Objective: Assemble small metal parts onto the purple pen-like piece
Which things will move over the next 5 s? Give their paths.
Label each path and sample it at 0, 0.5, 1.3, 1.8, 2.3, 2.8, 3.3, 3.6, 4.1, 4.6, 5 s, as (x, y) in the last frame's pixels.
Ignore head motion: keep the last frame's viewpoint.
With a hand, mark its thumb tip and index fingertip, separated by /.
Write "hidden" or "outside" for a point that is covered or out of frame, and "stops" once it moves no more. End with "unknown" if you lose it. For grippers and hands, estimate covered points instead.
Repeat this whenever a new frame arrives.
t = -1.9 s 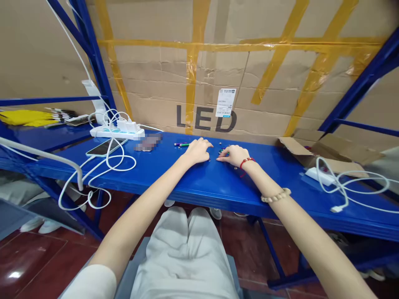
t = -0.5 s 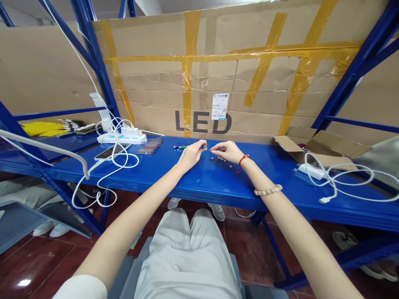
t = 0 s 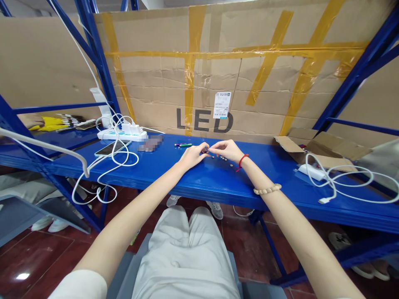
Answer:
purple pen-like piece: (203, 152) (203, 149) (201, 148) (201, 149) (202, 150) (203, 151) (202, 150) (202, 150) (203, 151) (203, 150) (200, 141)
left hand: (210, 155)/(209, 151) (209, 153)/(208, 149) (205, 151)/(206, 147) (206, 152)/(206, 148) (206, 153)/(207, 149) (207, 154)/(208, 150) (207, 153)/(207, 150) (206, 153)/(208, 150) (209, 155)/(209, 150) (208, 152)/(208, 148) (202, 142)/(203, 138)
right hand: (209, 150)/(209, 151) (209, 149)/(209, 147) (209, 154)/(208, 146) (211, 158)/(214, 157) (211, 148)/(212, 148) (208, 152)/(208, 152) (225, 167)/(229, 165) (219, 166)/(218, 163) (214, 148)/(213, 147) (209, 148)/(209, 147) (220, 149)/(220, 148)

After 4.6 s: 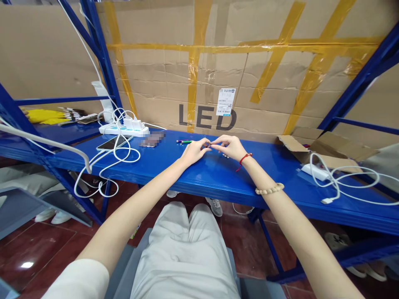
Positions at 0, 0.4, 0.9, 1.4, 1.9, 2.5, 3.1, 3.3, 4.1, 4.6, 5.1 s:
purple pen-like piece: (205, 146) (203, 137) (193, 132) (209, 148) (208, 150) (209, 149) (209, 150) (209, 150) (208, 151) (211, 147) (211, 146)
small metal part: hidden hidden hidden hidden (229, 134) (218, 141) (218, 141) (218, 142) (226, 133) (216, 139) (215, 144)
left hand: (210, 148)/(211, 145) (205, 138)/(206, 134) (195, 130)/(197, 127) (214, 147)/(214, 143) (213, 150)/(214, 146) stops
right hand: (212, 145)/(212, 144) (223, 146)/(222, 146) (225, 151)/(227, 151) (223, 151)/(225, 151) (231, 135)/(231, 133) (221, 140)/(218, 141) (218, 143)/(215, 142) (219, 144)/(216, 143) (224, 133)/(223, 135) (216, 142)/(215, 140) (215, 144)/(215, 144)

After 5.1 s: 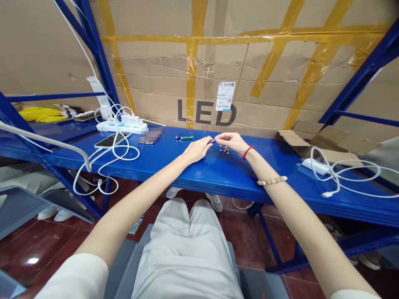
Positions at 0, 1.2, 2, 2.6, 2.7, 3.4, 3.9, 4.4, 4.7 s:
left hand: (213, 144)/(213, 143) (210, 143)/(215, 138) (211, 149)/(214, 148) (212, 150)/(213, 149) (212, 150)/(213, 148) (211, 148)/(214, 147) (213, 147)/(217, 144) (213, 148)/(217, 145) (213, 152)/(213, 151)
right hand: (214, 140)/(215, 140) (214, 140)/(215, 142) (214, 147)/(216, 148) (214, 148)/(218, 148) (214, 147)/(218, 148) (215, 148)/(220, 151) (215, 144)/(219, 149) (215, 146)/(219, 150) (215, 152)/(219, 156)

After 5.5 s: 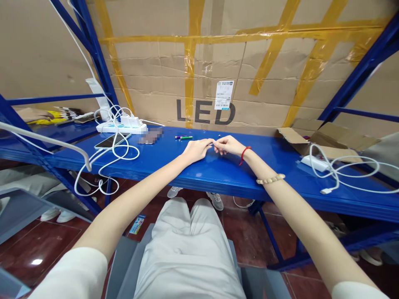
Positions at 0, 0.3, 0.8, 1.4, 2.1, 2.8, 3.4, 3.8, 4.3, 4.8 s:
right hand: (210, 144)/(215, 152) (212, 142)/(214, 140) (214, 142)/(215, 141) (212, 144)/(215, 144) (214, 146)/(217, 149) (207, 140)/(215, 149) (212, 139)/(213, 139) (216, 147)/(217, 148) (214, 149)/(217, 150) (213, 149)/(219, 151)

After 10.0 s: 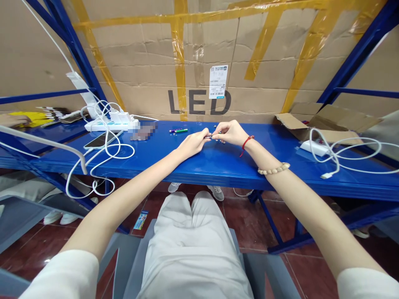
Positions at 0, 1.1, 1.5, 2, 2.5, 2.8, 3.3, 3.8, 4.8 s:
purple pen-like piece: (208, 137) (207, 138) (207, 137) (208, 136) (209, 134) (209, 134) (206, 135) (205, 137) (199, 131)
left hand: (209, 139)/(209, 139) (209, 139)/(211, 139) (209, 139)/(211, 137) (209, 138)/(212, 135) (210, 136)/(214, 134) (211, 137)/(213, 135) (211, 135)/(211, 135) (212, 136)/(210, 135) (205, 130)/(202, 129)
right hand: (210, 138)/(213, 137) (210, 141)/(214, 140) (209, 139)/(213, 139) (208, 139)/(215, 140) (209, 136)/(216, 138) (209, 135)/(216, 138) (210, 127)/(213, 136) (214, 133)/(220, 124) (229, 130)/(229, 128)

